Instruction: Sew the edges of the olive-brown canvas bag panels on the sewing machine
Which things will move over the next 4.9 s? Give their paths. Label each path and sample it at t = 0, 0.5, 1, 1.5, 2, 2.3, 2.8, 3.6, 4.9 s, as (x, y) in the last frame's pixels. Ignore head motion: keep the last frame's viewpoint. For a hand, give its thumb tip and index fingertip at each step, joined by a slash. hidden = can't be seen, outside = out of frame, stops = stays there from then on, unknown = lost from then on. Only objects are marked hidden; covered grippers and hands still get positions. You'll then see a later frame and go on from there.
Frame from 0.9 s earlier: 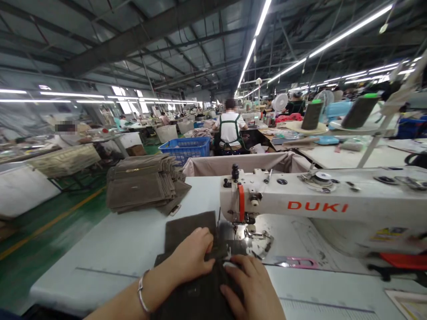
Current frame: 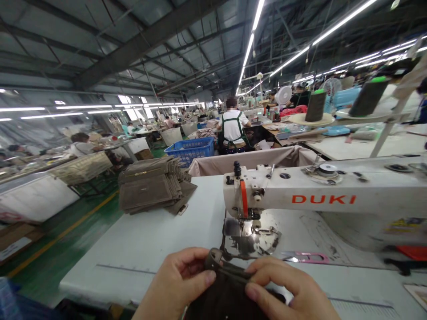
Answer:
olive-brown canvas bag panel: (223, 293) (226, 296) (189, 292) (211, 239) (214, 236) (213, 236) (212, 235) (214, 230) (215, 222)
left hand: (219, 274)/(220, 259) (219, 272)/(219, 259) (215, 262)/(219, 244) (232, 216)/(237, 215) (238, 235)/(245, 232) (239, 234)/(246, 232) (240, 233)/(246, 232) (237, 243)/(245, 235) (242, 247)/(248, 247)
right hand: (250, 285)/(252, 298) (252, 286)/(259, 296) (224, 319)/(204, 305) (246, 247)/(243, 249) (248, 258)/(243, 255) (248, 257)/(242, 252) (249, 256)/(241, 251) (254, 260)/(245, 261) (257, 257)/(249, 255)

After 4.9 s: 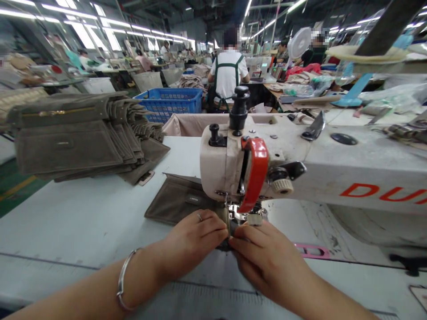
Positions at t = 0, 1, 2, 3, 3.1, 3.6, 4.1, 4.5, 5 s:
olive-brown canvas bag panel: (187, 203) (186, 192) (201, 275) (199, 258) (198, 253) (199, 246) (199, 255) (197, 257) (194, 251)
left hand: (221, 239)/(230, 238) (223, 222)/(227, 223) (220, 229)/(227, 224) (187, 221)/(199, 227) (189, 231)/(210, 247) (174, 315)/(203, 278) outside/(219, 312) outside outside
right hand: (241, 253)/(230, 249) (238, 242)/(224, 225) (241, 241)/(226, 226) (236, 243)/(237, 235) (236, 236)/(235, 229) outside/(221, 314) outside outside outside

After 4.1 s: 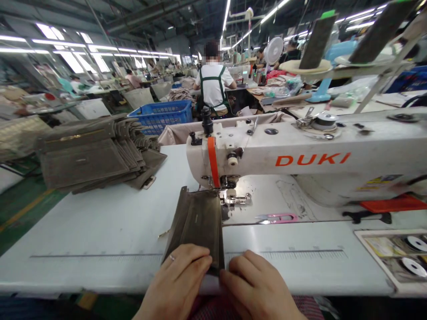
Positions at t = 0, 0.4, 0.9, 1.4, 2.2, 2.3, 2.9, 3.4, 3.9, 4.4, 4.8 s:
olive-brown canvas bag panel: (197, 229) (196, 231) (194, 229) (194, 212) (195, 189) (195, 186) (192, 177) (189, 190) (187, 225) (184, 207) (183, 193)
left hand: (200, 272)/(214, 263) (210, 276)/(222, 273) (207, 276)/(215, 276) (208, 251)/(219, 250) (212, 212)/(219, 212) (213, 209)/(219, 208) (211, 196)/(217, 198) (210, 216)/(205, 209) (216, 243)/(224, 230) (215, 223)/(222, 210) (211, 211)/(217, 203)

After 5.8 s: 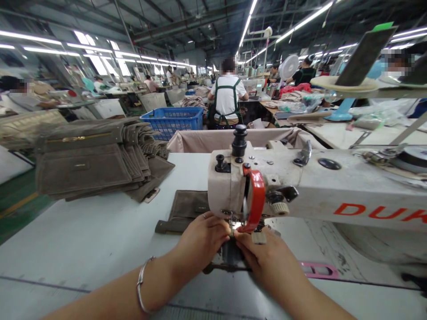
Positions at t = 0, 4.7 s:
left hand: (230, 233)/(234, 236) outside/(182, 313)
right hand: (243, 241)/(233, 237) outside

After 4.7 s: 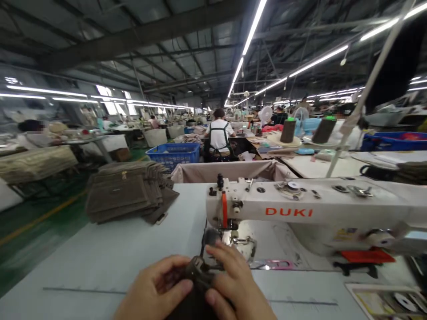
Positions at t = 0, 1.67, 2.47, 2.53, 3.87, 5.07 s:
olive-brown canvas bag panel: (195, 292) (194, 246) (193, 248) (192, 246) (195, 243) (196, 231)
left hand: (191, 284)/(194, 271) (216, 222)/(217, 221) (216, 248)/(224, 241) (216, 247)/(224, 241) (215, 266)/(227, 258) (219, 251)/(224, 251)
right hand: (209, 295)/(210, 293) (225, 252)/(222, 256) (225, 272)/(218, 267) (225, 271)/(219, 267) (226, 276)/(219, 277) (233, 266)/(222, 256)

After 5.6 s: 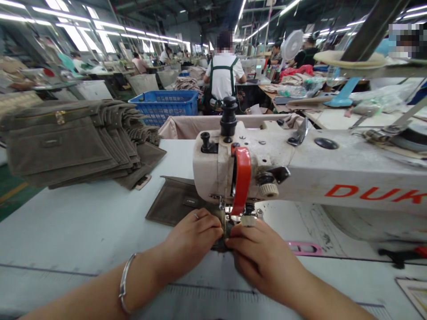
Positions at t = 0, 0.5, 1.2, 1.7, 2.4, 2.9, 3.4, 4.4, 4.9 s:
olive-brown canvas bag panel: (183, 204) (184, 205) (182, 202) (181, 201) (182, 205) (184, 199) (184, 196) (183, 191) (183, 187)
pink thread snips: (302, 248) (302, 248) (285, 240) (245, 224) (284, 238) stops
left hand: (220, 234)/(226, 238) (214, 231)/(224, 235) (219, 222)/(222, 226) (215, 226)/(218, 227) (220, 231)/(227, 231) (221, 228)/(227, 229) (220, 224)/(224, 229) (220, 217)/(224, 221) (216, 208)/(222, 209)
right hand: (241, 250)/(225, 246) (235, 245)/(223, 237) (289, 248)/(281, 238) (247, 244)/(244, 240) (226, 239)/(221, 239) (233, 241)/(220, 234) (234, 242)/(220, 234) (236, 234)/(224, 218) (236, 234)/(225, 218)

